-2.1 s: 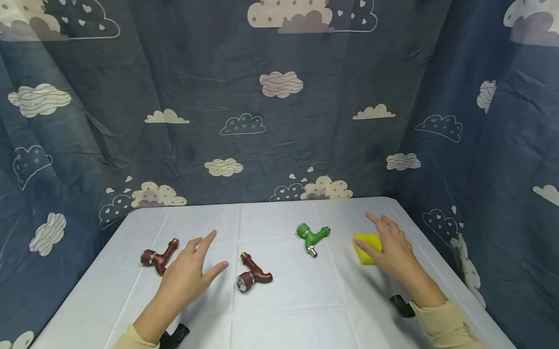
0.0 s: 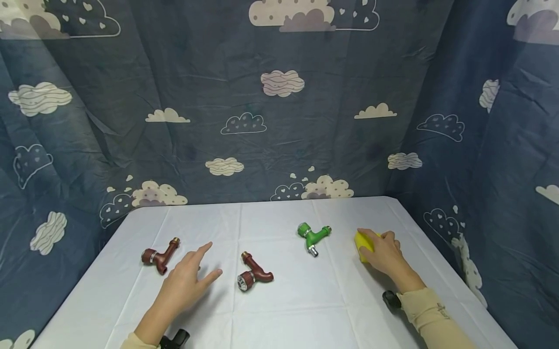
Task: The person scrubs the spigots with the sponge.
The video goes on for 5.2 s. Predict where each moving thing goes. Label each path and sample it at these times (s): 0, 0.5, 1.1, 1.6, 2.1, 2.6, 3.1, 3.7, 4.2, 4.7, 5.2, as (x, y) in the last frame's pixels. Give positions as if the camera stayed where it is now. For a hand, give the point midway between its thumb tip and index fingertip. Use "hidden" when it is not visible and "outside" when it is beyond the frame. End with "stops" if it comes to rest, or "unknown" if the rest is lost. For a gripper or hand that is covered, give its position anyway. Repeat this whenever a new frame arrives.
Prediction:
yellow sponge: (364, 245) (367, 244) (367, 246) (363, 247) (361, 250) (359, 252) (358, 252) (352, 249) (338, 241) (313, 253) (292, 265)
reddish-brown spigot: (162, 259) (162, 259) (162, 259) (162, 259) (162, 259) (162, 259) (166, 259) (179, 251) (205, 246) (245, 255) (270, 267)
left hand: (225, 256) (197, 242) (161, 234) (159, 243) (162, 248) (162, 249) (167, 250) (182, 245) (205, 237) (242, 242) (275, 251)
right hand: (368, 237) (372, 235) (370, 235) (367, 235) (365, 238) (364, 240) (361, 241) (357, 238) (342, 232) (315, 251) (295, 278)

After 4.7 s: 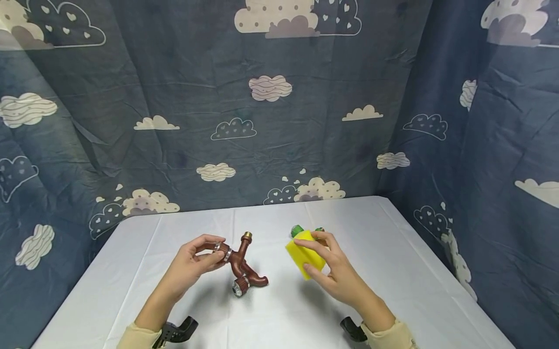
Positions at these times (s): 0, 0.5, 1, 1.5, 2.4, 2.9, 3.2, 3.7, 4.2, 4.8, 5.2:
yellow sponge: (305, 254) (284, 267) (292, 265) (297, 259) (280, 280) (293, 262) (291, 265) (301, 261) (300, 270) (294, 277) (284, 277)
reddish-brown spigot: (237, 259) (262, 270) (269, 280) (270, 281) (264, 266) (268, 286) (268, 289) (272, 286) (278, 278) (269, 258) (265, 261)
left hand: (235, 247) (268, 254) (273, 262) (273, 262) (275, 259) (273, 267) (270, 270) (271, 273) (274, 273) (266, 252) (271, 254)
right hand: (307, 252) (288, 280) (294, 277) (300, 269) (283, 293) (294, 273) (297, 266) (311, 253) (315, 250) (304, 262) (289, 281)

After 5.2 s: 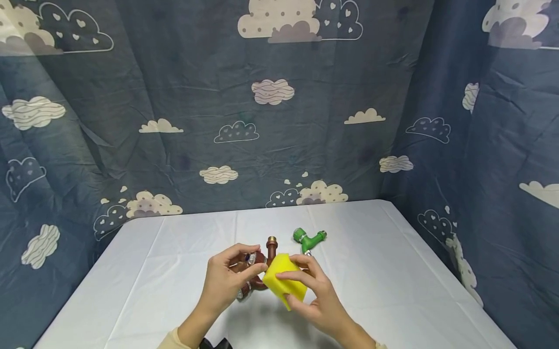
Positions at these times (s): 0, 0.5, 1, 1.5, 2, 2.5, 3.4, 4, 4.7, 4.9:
yellow sponge: (285, 279) (285, 281) (287, 280) (296, 292) (309, 261) (313, 256) (292, 276) (288, 278) (293, 269) (297, 265)
reddish-brown spigot: (266, 263) (267, 282) (262, 300) (257, 306) (284, 286) (294, 284) (271, 250) (265, 250) (278, 281) (280, 286)
left hand: (272, 256) (278, 267) (272, 280) (261, 275) (275, 274) (284, 281) (265, 254) (265, 254) (280, 273) (278, 281)
right hand: (290, 283) (290, 290) (291, 286) (307, 281) (322, 250) (322, 249) (309, 259) (299, 272) (299, 272) (302, 268)

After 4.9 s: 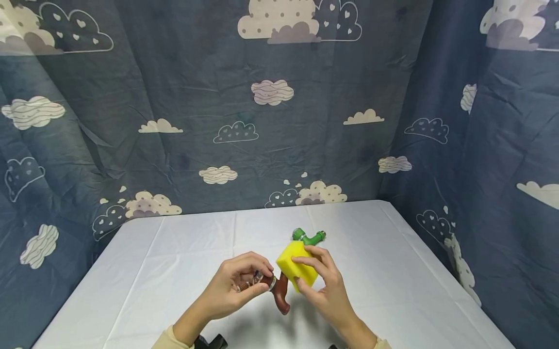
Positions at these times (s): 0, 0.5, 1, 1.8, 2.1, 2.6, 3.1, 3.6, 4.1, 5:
yellow sponge: (297, 265) (302, 262) (300, 267) (294, 281) (295, 276) (284, 279) (292, 273) (300, 265) (299, 275) (293, 275)
reddish-brown spigot: (279, 285) (278, 292) (287, 289) (271, 258) (266, 252) (268, 262) (270, 284) (268, 293) (286, 291) (274, 254)
left hand: (277, 280) (275, 285) (278, 286) (264, 261) (262, 256) (274, 260) (277, 270) (276, 274) (279, 279) (268, 256)
right hand: (302, 268) (308, 259) (314, 254) (306, 263) (306, 269) (292, 284) (298, 279) (305, 265) stops

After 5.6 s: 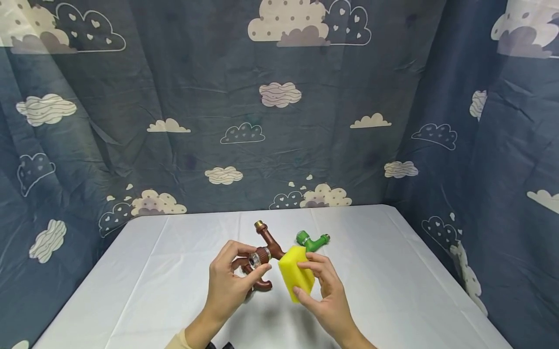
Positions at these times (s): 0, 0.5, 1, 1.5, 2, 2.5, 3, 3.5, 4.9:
yellow sponge: (296, 272) (292, 279) (297, 273) (302, 269) (306, 272) (302, 274) (293, 278) (293, 279) (314, 264)
reddish-brown spigot: (272, 250) (276, 265) (276, 273) (281, 274) (291, 275) (288, 267) (279, 257) (272, 262) (273, 279)
left hand: (273, 258) (281, 265) (280, 269) (274, 263) (277, 268) (291, 275) (287, 266) (287, 263) (284, 276)
right hand: (303, 274) (299, 285) (304, 280) (309, 274) (312, 269) (308, 268) (303, 277) (301, 281) (319, 264)

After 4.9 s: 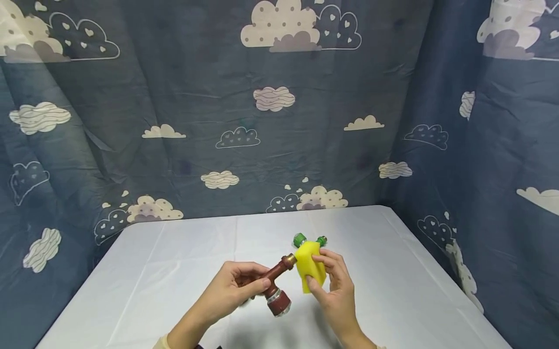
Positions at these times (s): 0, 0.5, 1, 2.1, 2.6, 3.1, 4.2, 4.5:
yellow sponge: (310, 266) (293, 281) (296, 285) (296, 281) (292, 282) (294, 289) (301, 293) (305, 274)
reddish-brown spigot: (269, 281) (268, 274) (264, 264) (259, 265) (260, 278) (264, 302) (268, 279) (270, 267)
left hand: (280, 278) (279, 270) (271, 258) (270, 265) (274, 281) (277, 303) (278, 281) (279, 269)
right hand: (315, 265) (301, 276) (305, 271) (303, 287) (297, 289) (299, 297) (309, 275) (312, 268)

